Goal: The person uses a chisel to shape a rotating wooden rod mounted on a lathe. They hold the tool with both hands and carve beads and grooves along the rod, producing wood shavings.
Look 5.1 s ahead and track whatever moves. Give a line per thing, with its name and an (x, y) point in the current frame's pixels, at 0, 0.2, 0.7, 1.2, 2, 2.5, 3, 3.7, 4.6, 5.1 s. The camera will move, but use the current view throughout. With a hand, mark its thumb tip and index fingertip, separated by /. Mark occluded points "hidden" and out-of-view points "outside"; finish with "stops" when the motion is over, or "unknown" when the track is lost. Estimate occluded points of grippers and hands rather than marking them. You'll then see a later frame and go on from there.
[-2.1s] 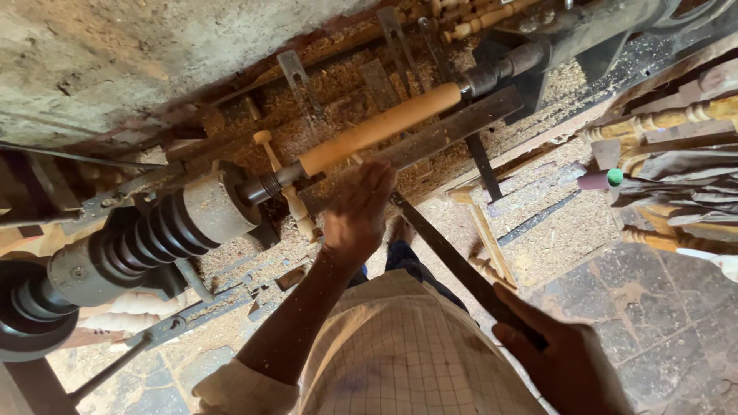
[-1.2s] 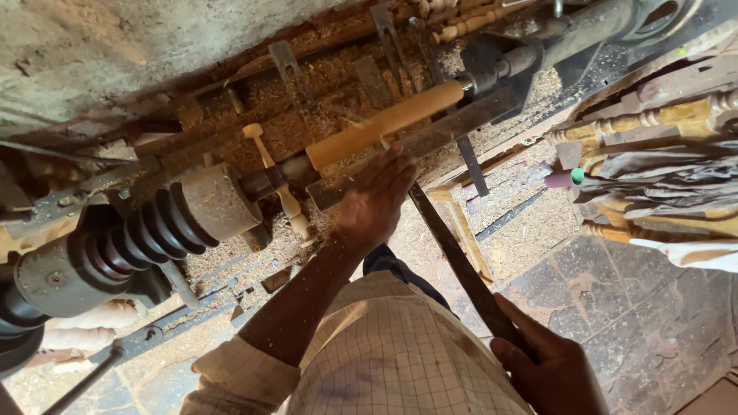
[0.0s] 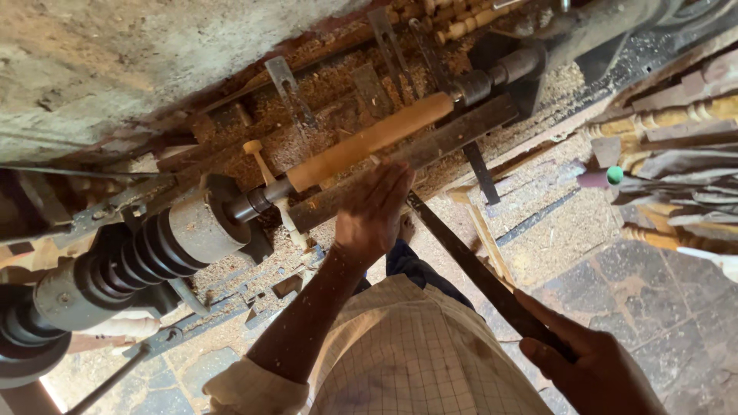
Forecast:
long dark metal chisel: (470, 264) (463, 273) (437, 289) (443, 266) (480, 247) (466, 266) (445, 275) (527, 209) (490, 251) (523, 206)
left hand: (402, 181)/(410, 174) (406, 182)/(418, 174) (391, 204)/(399, 197) (368, 203)/(373, 188) (400, 182)/(409, 173) (420, 175)/(428, 171) (404, 190)/(417, 177) (449, 159)/(450, 144) (431, 173)/(447, 161) (442, 153)/(443, 137)
right hand: (522, 340)/(524, 297) (499, 355)/(511, 310) (461, 383)/(481, 331) (499, 340)/(500, 292) (538, 314)/(534, 271) (492, 352)/(512, 309) (461, 371)/(483, 323) (589, 269)/(574, 234) (516, 342)/(530, 298) (583, 270)/(570, 231)

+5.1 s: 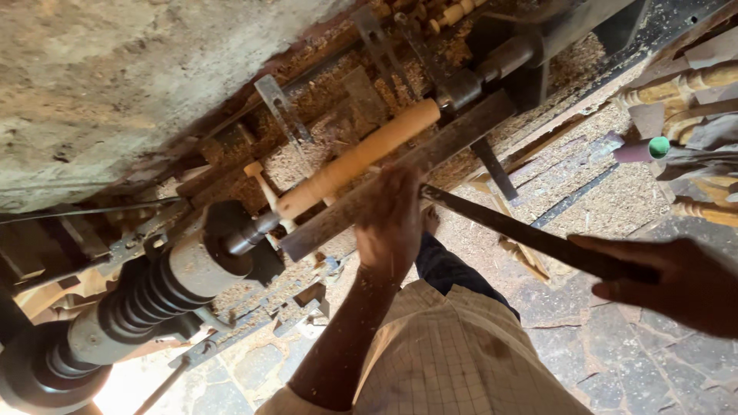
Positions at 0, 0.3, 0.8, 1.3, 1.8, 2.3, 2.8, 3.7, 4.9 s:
long dark metal chisel: (514, 229) (545, 221) (496, 278) (475, 300) (531, 250) (554, 198) (539, 224) (477, 287) (494, 275)
left hand: (415, 182)/(414, 166) (443, 161)/(447, 154) (431, 181)/(454, 165) (421, 199)/(435, 192) (445, 183)/(450, 170) (445, 175)/(442, 163) (458, 170)/(459, 159) (429, 208)/(437, 197) (460, 180)/(465, 167)
right hand: (593, 293)/(578, 245) (629, 287)/(611, 244) (525, 372)/(540, 323) (490, 393)/(512, 341) (590, 327)/(584, 280) (642, 237)/(614, 202) (658, 302)/(639, 259) (513, 386)/(537, 337) (508, 370)/(533, 318)

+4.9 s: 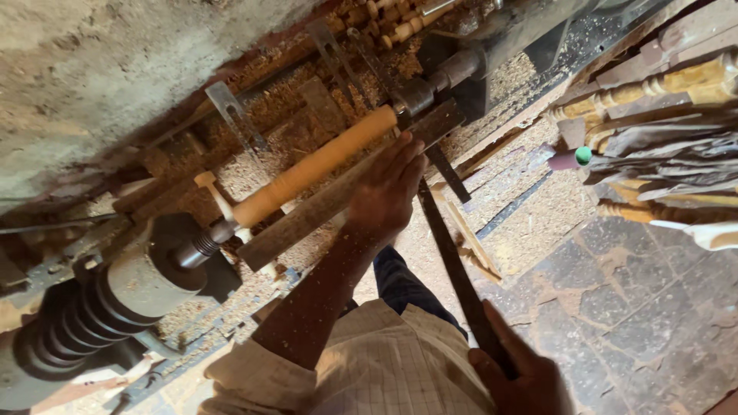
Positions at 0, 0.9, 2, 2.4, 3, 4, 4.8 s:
long dark metal chisel: (452, 261) (490, 217) (547, 199) (503, 245) (464, 262) (457, 200) (469, 167)
left hand: (417, 171)/(421, 158) (395, 163)/(399, 152) (434, 146)/(439, 133) (429, 163)/(447, 146) (380, 186)/(383, 179) (350, 199)/(344, 179) (355, 181)/(351, 170)
right hand: (469, 352)/(488, 300) (560, 279)/(547, 236) (617, 247)/(601, 209) (541, 323)/(549, 273) (522, 333)/(517, 278) (538, 214)/(496, 183) (554, 166)/(517, 143)

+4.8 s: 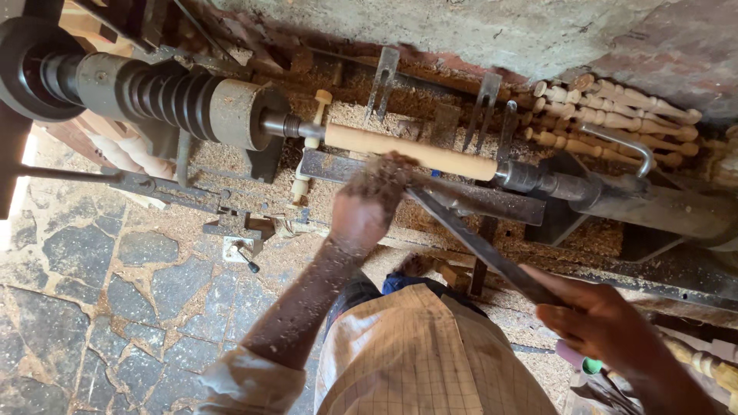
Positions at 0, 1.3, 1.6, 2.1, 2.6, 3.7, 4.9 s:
long dark metal chisel: (482, 247) (584, 286) (550, 262) (537, 240) (499, 227) (451, 239) (340, 335)
left hand: (399, 176)/(403, 166) (516, 206)/(515, 194) (470, 189)/(471, 174) (450, 185)/(446, 170) (416, 169)/(416, 154) (386, 175)/(391, 155) (122, 373)/(123, 349)
right hand: (543, 309)/(533, 272) (640, 362)/(634, 331) (607, 327)/(592, 303) (601, 294)/(586, 267) (560, 280)/(539, 248) (503, 303)/(499, 273) (316, 413)/(346, 380)

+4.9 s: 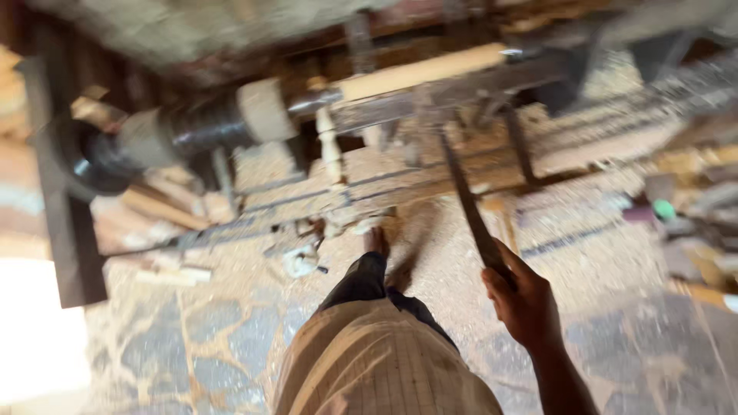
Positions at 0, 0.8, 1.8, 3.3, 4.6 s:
long dark metal chisel: (469, 207) (364, 217) (308, 197) (290, 193) (295, 187)
left hand: (291, 355)/(278, 341) (326, 175)/(326, 144) (311, 106)/(320, 100) (308, 106)/(318, 97) (312, 96)/(318, 92)
right hand: (486, 274)/(494, 243) (359, 297)/(384, 260) (295, 278)/(334, 254) (258, 266)/(306, 241) (269, 267)/(312, 243)

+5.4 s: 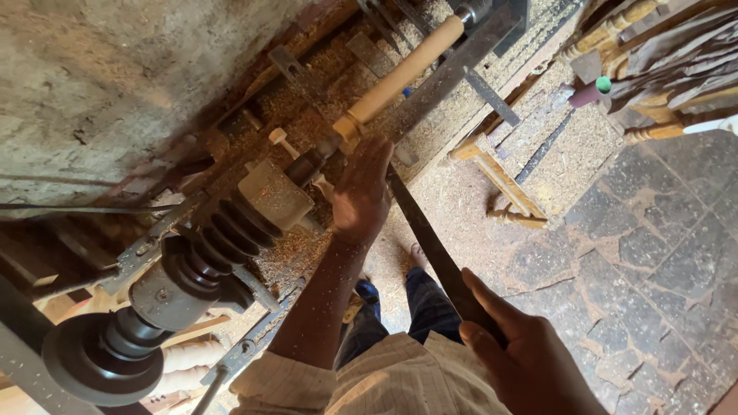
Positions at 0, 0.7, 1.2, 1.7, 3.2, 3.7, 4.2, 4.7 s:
long dark metal chisel: (432, 246) (442, 238) (431, 240) (518, 174) (523, 164) (517, 181) (535, 167) (538, 163)
left hand: (376, 157)/(388, 143) (381, 150)/(393, 138) (377, 151)/(389, 137) (441, 115)/(447, 102) (431, 107)/(447, 94) (437, 108)/(450, 97) (435, 105)/(451, 93) (444, 104)/(454, 94)
right hand: (462, 326)/(470, 271) (481, 325)/(479, 270) (465, 331)/(476, 278) (589, 244)/(576, 199) (595, 221)/(573, 189) (572, 240)/(557, 202) (601, 219)/(577, 185) (608, 214)/(581, 177)

